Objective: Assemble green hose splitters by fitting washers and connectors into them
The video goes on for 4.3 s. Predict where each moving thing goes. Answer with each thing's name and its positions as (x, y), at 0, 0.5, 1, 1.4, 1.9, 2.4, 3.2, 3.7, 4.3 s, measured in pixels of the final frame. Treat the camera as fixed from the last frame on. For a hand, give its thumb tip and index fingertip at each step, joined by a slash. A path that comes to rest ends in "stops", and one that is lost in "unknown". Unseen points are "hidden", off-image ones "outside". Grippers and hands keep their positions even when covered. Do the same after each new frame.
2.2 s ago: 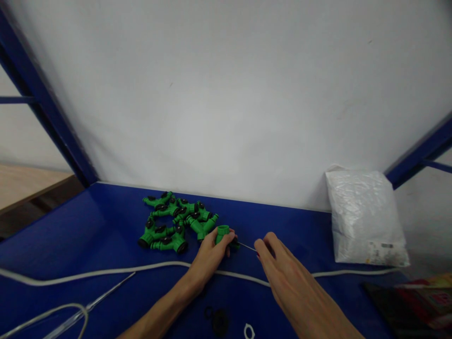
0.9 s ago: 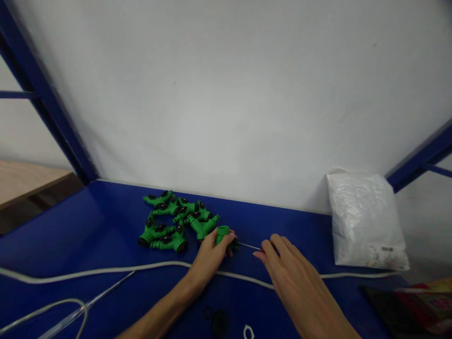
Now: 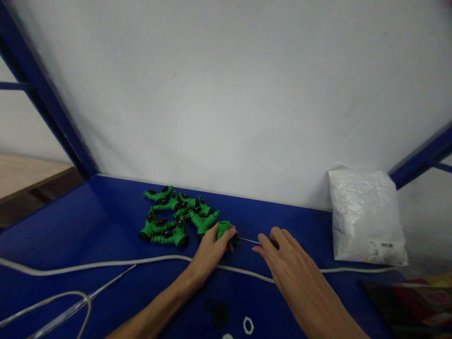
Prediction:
right hand: (265, 250)/(258, 241) (271, 253)/(253, 246) (258, 245)/(262, 254) (261, 248)/(258, 242) (277, 258)/(253, 248) (258, 249)/(254, 255) (280, 254)/(258, 246) (268, 254)/(253, 246) (266, 256)/(249, 243)

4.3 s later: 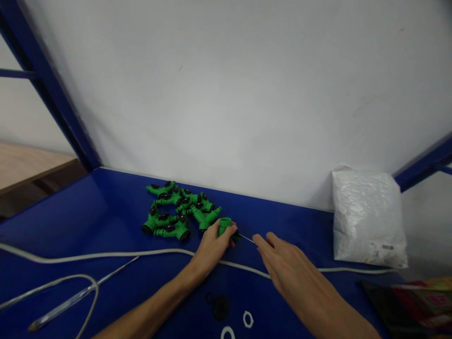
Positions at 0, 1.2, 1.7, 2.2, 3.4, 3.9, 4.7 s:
green Y-shaped hose splitter: (227, 228) (228, 229) (227, 226) (233, 229) (236, 232) (236, 231) hidden
red-handled screwdriver: (255, 243) (256, 244) (260, 245) (323, 287) (265, 227) (270, 227) (241, 242)
black valve knob: hidden hidden (313, 314) (313, 314) (251, 227) (258, 224) hidden
right hand: (267, 253)/(250, 240) (266, 250)/(253, 249) (259, 247)/(255, 254) (309, 296)/(309, 284) (252, 230)/(251, 226) (261, 223)/(251, 227) (242, 241)/(229, 228)

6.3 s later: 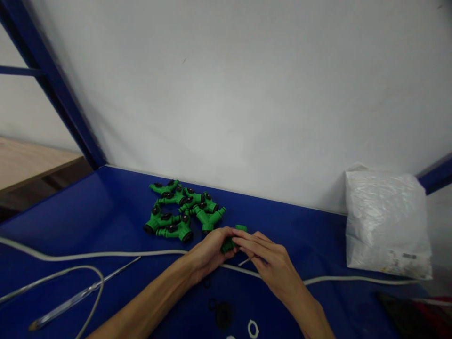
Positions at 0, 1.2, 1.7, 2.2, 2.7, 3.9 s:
green Y-shaped hose splitter: (235, 239) (239, 242) (241, 243) (240, 236) (242, 234) (241, 232)
red-handled screwdriver: (250, 259) (250, 257) (249, 271) (247, 264) (274, 234) (263, 247)
left hand: (237, 234)/(239, 235) (238, 231)/(245, 238) (241, 236)/(244, 241) (244, 234)/(246, 228) stops
right hand: (246, 249)/(231, 240) (252, 248)/(234, 234) (248, 254)/(233, 241) (245, 248)/(233, 236) (274, 242)/(269, 230) (295, 271)/(264, 245)

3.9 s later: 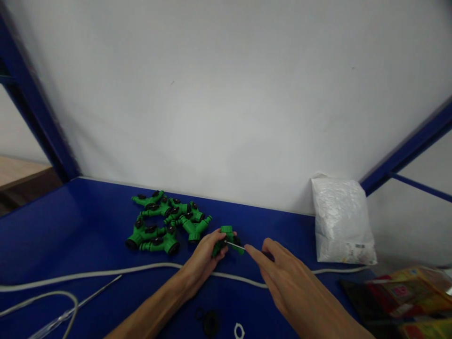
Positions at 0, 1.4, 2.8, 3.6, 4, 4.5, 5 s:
right hand: (273, 268)/(247, 248) (259, 251)/(246, 251) (263, 251)/(246, 244) (252, 246)/(243, 248) (258, 254)/(238, 245) (250, 253)/(236, 248) (255, 252)/(246, 252)

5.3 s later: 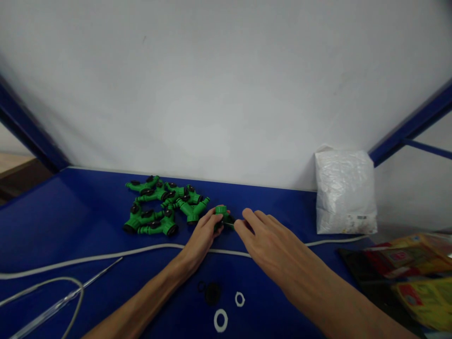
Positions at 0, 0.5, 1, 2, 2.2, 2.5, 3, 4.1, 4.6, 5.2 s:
green Y-shaped hose splitter: (222, 217) (222, 216) (222, 216) (221, 214) (222, 214) (221, 214) (220, 212) (221, 213) (240, 237) (238, 232)
red-handled screwdriver: (238, 227) (245, 226) (240, 228) (244, 229) (242, 229) (244, 228) (247, 226) (254, 239) (276, 255) (276, 255)
left hand: (222, 213)/(226, 209) (221, 214)/(224, 207) (221, 213)/(223, 206) (221, 213)/(223, 204) (222, 212)/(223, 203) (220, 211)/(221, 204) (221, 212)/(221, 201) (229, 211)/(228, 207) (250, 238)/(241, 228) (193, 273)/(196, 264)
right hand: (250, 228)/(238, 229) (250, 231)/(249, 233) (254, 239)/(240, 237) (247, 234)/(242, 232) (243, 229)/(249, 237) (248, 237)/(240, 225) (245, 231)/(251, 236) (255, 239)/(257, 241) (265, 262)/(270, 238) (227, 241)/(232, 221)

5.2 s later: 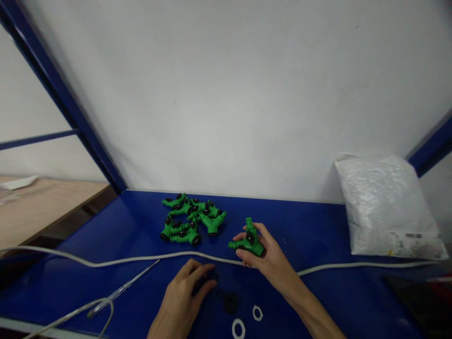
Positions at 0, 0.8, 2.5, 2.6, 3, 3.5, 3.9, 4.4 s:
green Y-shaped hose splitter: (250, 242) (259, 234) hidden (258, 235) (254, 239) (249, 248) (245, 253) (250, 258)
small black O-ring: (214, 278) (239, 220) (246, 230) (246, 231) (245, 237) (238, 248) (229, 262) (240, 273)
small black O-ring: (220, 294) (220, 294) (220, 294) (220, 294) (220, 294) (222, 292) (227, 244) (250, 230)
left hand: (213, 278)/(216, 272) (240, 222)/(242, 219) (249, 229)/(245, 236) (248, 229)/(244, 237) (248, 227)/(243, 236) (219, 301)/(226, 292) (227, 242)/(224, 246) (252, 231)/(251, 230)
right hand: (239, 249)/(245, 232) (254, 233)/(260, 215) unknown

